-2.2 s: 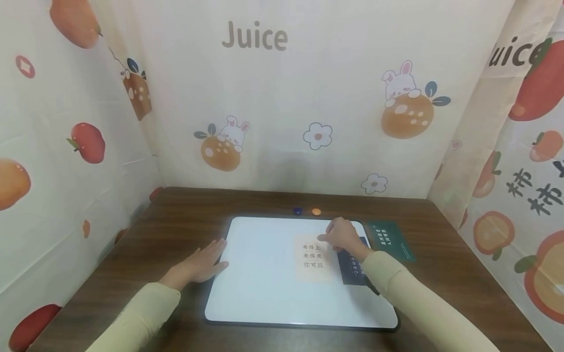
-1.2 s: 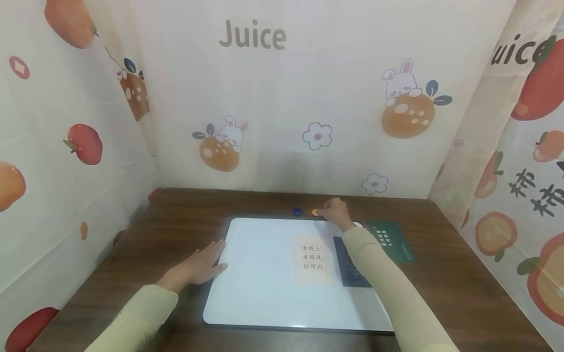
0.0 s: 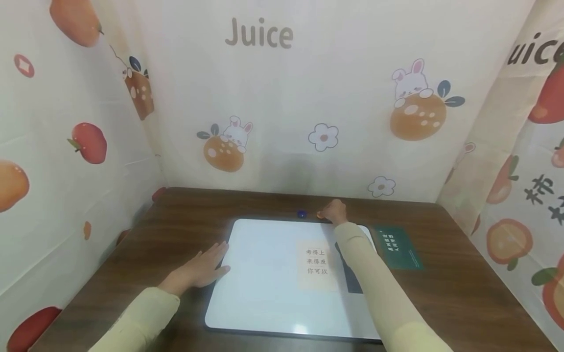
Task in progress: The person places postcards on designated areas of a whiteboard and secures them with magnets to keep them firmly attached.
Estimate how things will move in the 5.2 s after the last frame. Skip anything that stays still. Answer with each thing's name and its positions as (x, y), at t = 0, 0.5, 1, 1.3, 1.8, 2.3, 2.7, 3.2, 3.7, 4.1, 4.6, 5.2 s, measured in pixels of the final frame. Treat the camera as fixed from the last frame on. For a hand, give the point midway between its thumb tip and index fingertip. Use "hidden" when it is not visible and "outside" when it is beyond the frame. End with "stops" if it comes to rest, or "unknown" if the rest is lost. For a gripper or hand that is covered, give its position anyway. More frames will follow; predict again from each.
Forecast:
orange round magnet: (320, 214) (320, 214) (321, 214) (322, 215) (323, 217) (324, 221) (321, 229) (315, 238) stops
right hand: (321, 215) (321, 214) (323, 214) (322, 215) (323, 218) (325, 222) (321, 229) (315, 236) stops

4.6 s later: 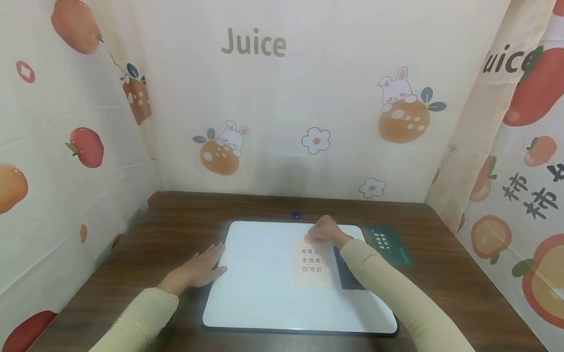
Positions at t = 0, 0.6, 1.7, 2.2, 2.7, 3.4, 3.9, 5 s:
right hand: (308, 236) (308, 235) (319, 230) (333, 227) (352, 227) (381, 231) (395, 235) (397, 242)

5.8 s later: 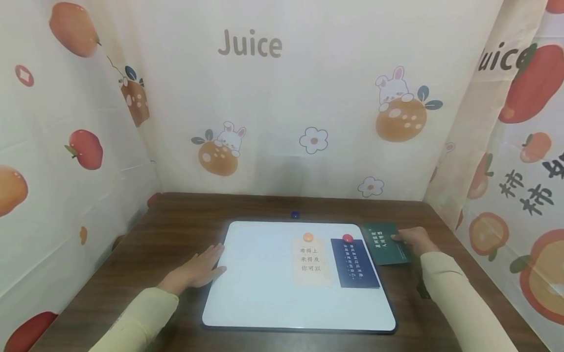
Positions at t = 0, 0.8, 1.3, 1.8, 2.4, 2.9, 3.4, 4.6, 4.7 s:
dark green postcard: (386, 243) (386, 239) (377, 237) (364, 236) (349, 237) (336, 237) (323, 239) (292, 245) (290, 247)
right hand: (401, 237) (401, 232) (391, 231) (377, 230) unknown

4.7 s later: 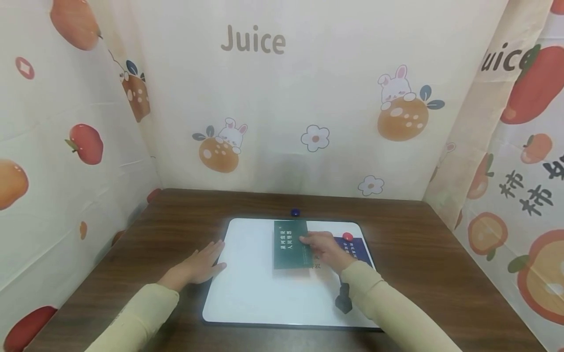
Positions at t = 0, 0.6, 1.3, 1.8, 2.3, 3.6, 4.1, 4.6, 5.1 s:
dark green postcard: (293, 244) (282, 244) (271, 250) (269, 252) stops
right hand: (305, 239) (293, 239) (284, 242) (281, 245) (282, 245) (283, 246) (282, 246) (282, 244) (292, 231)

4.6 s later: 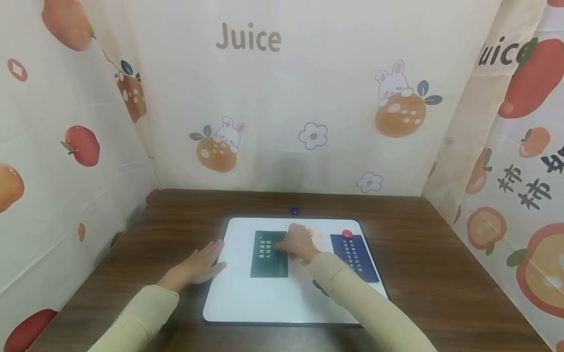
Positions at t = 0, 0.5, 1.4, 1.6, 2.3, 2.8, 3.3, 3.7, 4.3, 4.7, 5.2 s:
blue round magnet: (295, 210) (295, 210) (295, 210) (295, 210) (293, 212) (295, 212) (295, 211) (292, 210) (286, 214) (281, 218) (274, 222)
right hand: (282, 243) (292, 230) (301, 212) (298, 211) (294, 211) (296, 212) (296, 210) (294, 210) (287, 214) (281, 217) (274, 223)

